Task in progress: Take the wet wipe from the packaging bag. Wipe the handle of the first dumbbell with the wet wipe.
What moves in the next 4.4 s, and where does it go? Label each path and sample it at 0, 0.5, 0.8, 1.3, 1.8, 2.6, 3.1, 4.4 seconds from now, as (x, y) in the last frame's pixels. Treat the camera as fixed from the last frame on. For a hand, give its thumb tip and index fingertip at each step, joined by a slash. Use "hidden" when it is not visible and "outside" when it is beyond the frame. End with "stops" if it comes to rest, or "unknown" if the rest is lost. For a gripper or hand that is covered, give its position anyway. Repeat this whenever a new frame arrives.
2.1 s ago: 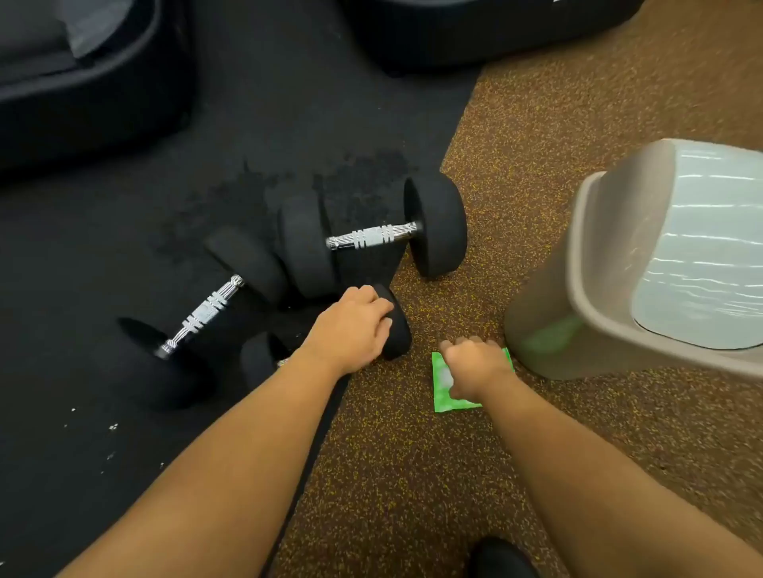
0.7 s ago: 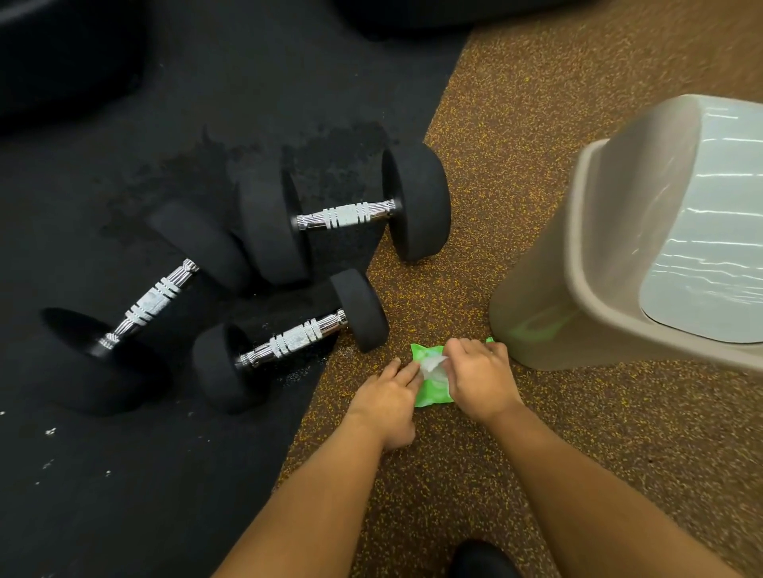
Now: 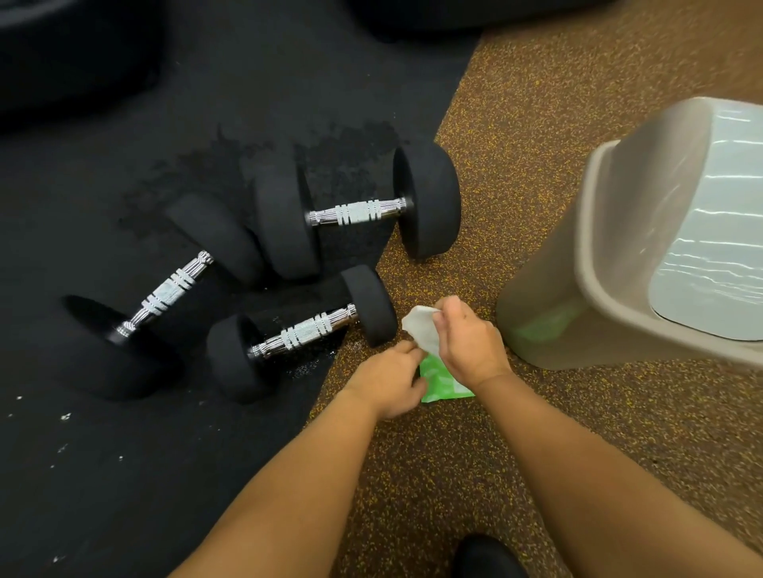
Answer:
white wet wipe: (423, 328) (374, 285) (327, 287) (288, 305) (294, 309) (296, 332) (282, 337) (291, 328)
left hand: (429, 376)/(427, 350) (369, 285)/(380, 287) (330, 288)/(325, 277) (263, 307)/(253, 286) (231, 340)/(227, 318) (239, 348)/(230, 317) (238, 345)/(229, 315) (241, 337)/(231, 318)
right hand: (435, 312)/(440, 311) (381, 274)/(393, 288) (334, 281)/(341, 254) (305, 286)/(301, 285) (321, 323)/(309, 307) (297, 363)/(272, 322) (278, 364)/(256, 330) (280, 348)/(281, 337)

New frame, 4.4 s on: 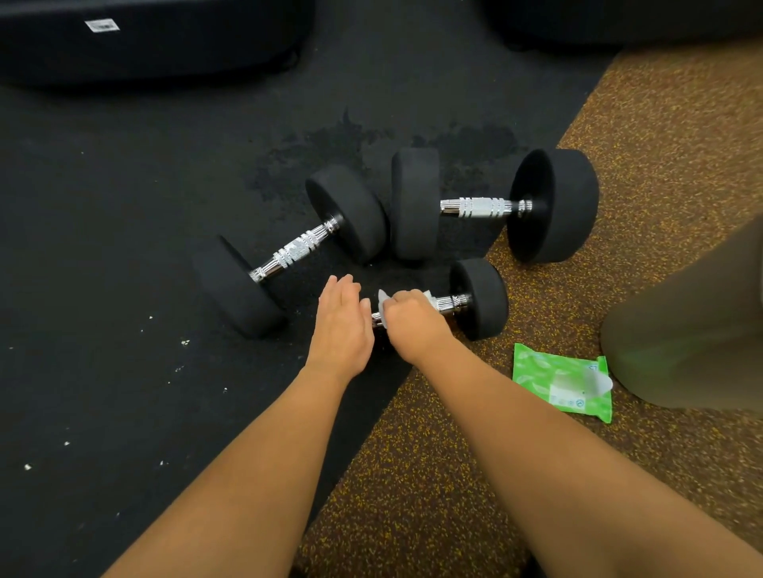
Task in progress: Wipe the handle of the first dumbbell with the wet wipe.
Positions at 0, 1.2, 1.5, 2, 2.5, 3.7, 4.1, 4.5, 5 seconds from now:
right hand: (391, 320)/(390, 311) (401, 347)/(382, 309) (398, 347)/(384, 304) (399, 332)/(404, 296) (398, 339)/(387, 302) (402, 327)/(389, 298) (394, 333)/(378, 314) (383, 328)/(373, 310) (394, 348)/(374, 311)

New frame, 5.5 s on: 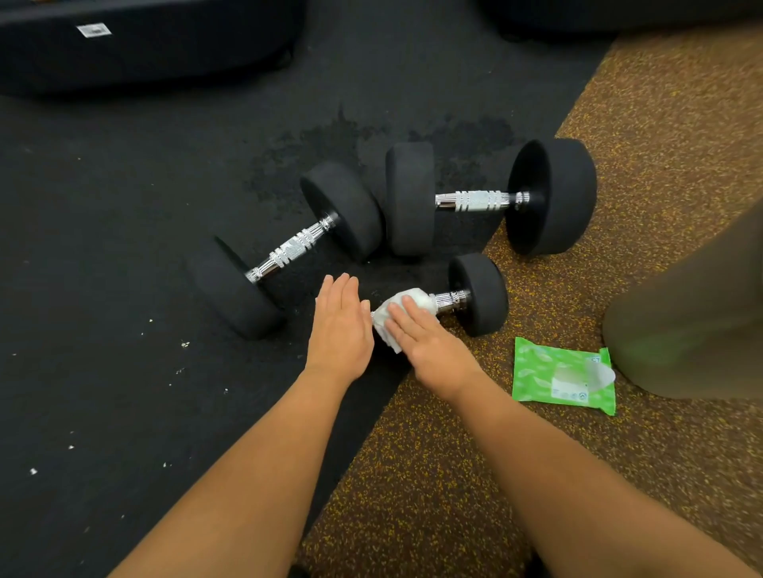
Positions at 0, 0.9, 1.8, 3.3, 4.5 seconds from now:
right hand: (422, 355)/(394, 319) (401, 336)/(379, 309) (388, 333)/(373, 313) (402, 344)/(381, 310) (405, 351)/(379, 320)

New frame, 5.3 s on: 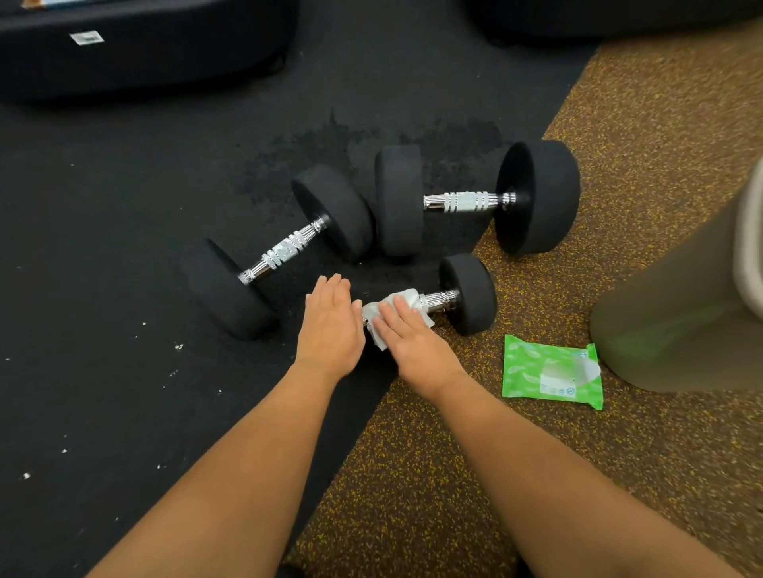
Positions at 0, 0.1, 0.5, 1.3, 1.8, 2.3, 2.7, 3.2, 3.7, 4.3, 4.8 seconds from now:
white wet wipe: (397, 311) (397, 311) (386, 313) (419, 283) (413, 268) (433, 293) (427, 294) (425, 290) (420, 292) (419, 294) (430, 291)
left hand: (355, 302)/(343, 281) (356, 301)/(344, 281) (367, 303)/(368, 282) (421, 280)/(426, 265) (400, 268)/(407, 249) (421, 302)/(428, 274) (428, 309)/(438, 274) (434, 309)/(445, 272) (425, 315)/(428, 278) (419, 327)/(431, 288) (434, 322)/(447, 286)
right hand: (402, 346)/(379, 314) (399, 343)/(374, 312) (399, 317)/(379, 289) (432, 263)/(421, 252) (449, 272)/(450, 249) (453, 276)/(452, 249) (454, 271)/(453, 244) stops

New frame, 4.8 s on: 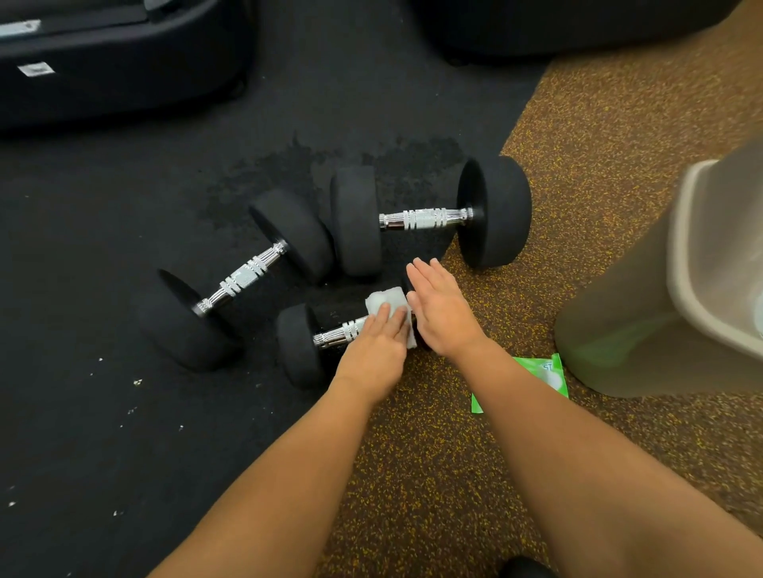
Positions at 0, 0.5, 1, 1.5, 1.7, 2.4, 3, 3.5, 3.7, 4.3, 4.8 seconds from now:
left hand: (396, 342)/(408, 304) (398, 341)/(413, 300) (401, 338)/(416, 298) (390, 338)/(396, 304) (399, 337)/(416, 303) (393, 341)/(403, 304) (399, 342)/(415, 301) (399, 341)/(414, 306) (387, 339)/(393, 306) (387, 354)/(405, 312) (405, 326)/(413, 292)

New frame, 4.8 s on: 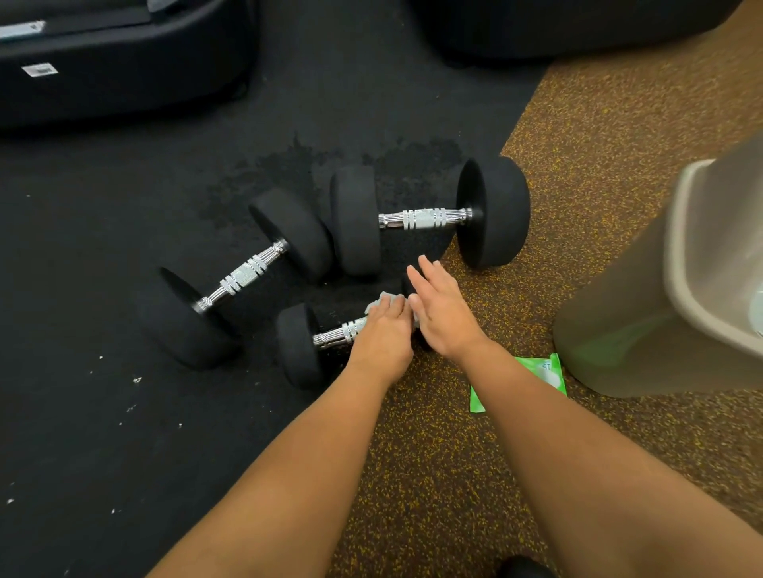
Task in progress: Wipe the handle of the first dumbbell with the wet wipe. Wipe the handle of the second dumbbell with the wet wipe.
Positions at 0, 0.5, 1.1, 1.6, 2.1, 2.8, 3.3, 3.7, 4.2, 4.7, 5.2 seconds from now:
white wet wipe: (391, 306) (392, 309) (387, 312) (383, 315) (387, 317) (386, 323) (332, 277) (283, 273) (236, 267) (227, 258) (208, 246)
left hand: (404, 324)/(412, 291) (406, 329)/(410, 293) (393, 308)/(394, 313) (385, 343)/(396, 305) (387, 349)/(405, 313) (375, 331)/(381, 329) (316, 263)/(328, 267) (282, 257)/(276, 249) (217, 260)/(217, 241) (162, 272)/(159, 261) (166, 273)/(158, 264)
right hand: (413, 293)/(412, 263) (412, 294)/(412, 263) (412, 295)/(412, 263) (412, 296)/(413, 263) (413, 298)/(413, 265) (412, 300)/(413, 264) (333, 279)/(322, 255) (286, 262)/(295, 267) (241, 262)/(248, 259) (250, 254)/(231, 266) (225, 254)/(211, 244)

